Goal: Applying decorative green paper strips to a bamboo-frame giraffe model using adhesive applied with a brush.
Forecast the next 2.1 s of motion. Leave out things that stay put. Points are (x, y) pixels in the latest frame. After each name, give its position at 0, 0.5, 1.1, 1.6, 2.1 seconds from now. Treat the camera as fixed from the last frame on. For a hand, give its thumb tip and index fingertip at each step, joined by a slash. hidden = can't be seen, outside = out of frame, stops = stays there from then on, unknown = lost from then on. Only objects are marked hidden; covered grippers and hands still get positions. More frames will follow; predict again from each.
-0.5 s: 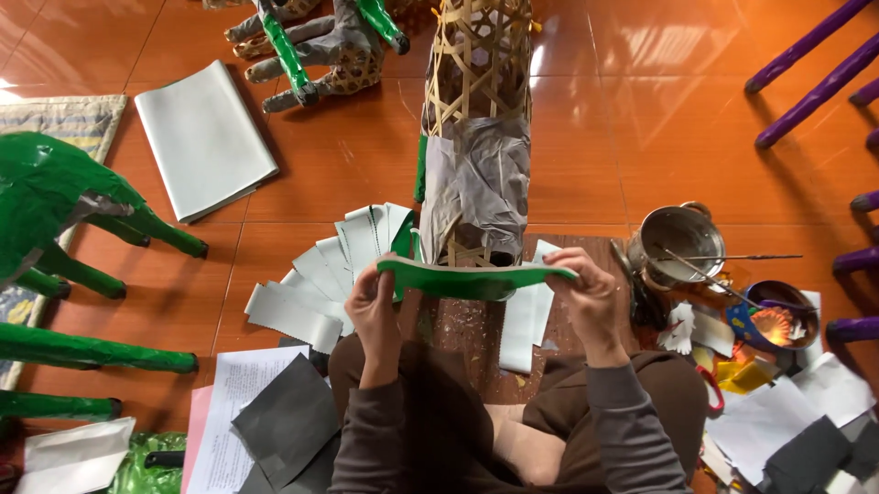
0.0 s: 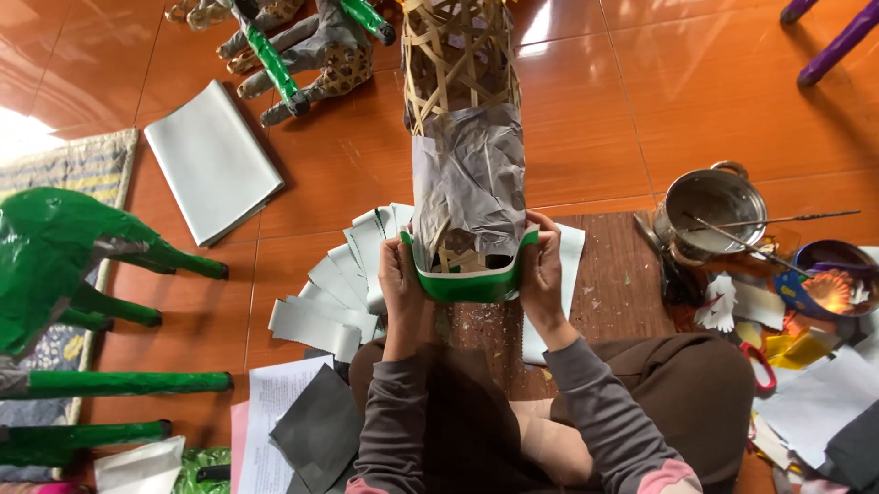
wooden-handled glue brush: (743, 243) (743, 243) (743, 243) (743, 243) (700, 244)
left hand: (404, 243)/(414, 244) (417, 254)/(420, 225) (392, 290)/(400, 243) (445, 325)/(454, 331) (541, 376)/(548, 342)
right hand: (533, 242)/(521, 240) (526, 243)/(528, 197) (507, 284)/(512, 234) (625, 242)/(623, 232) (717, 278)/(713, 258)

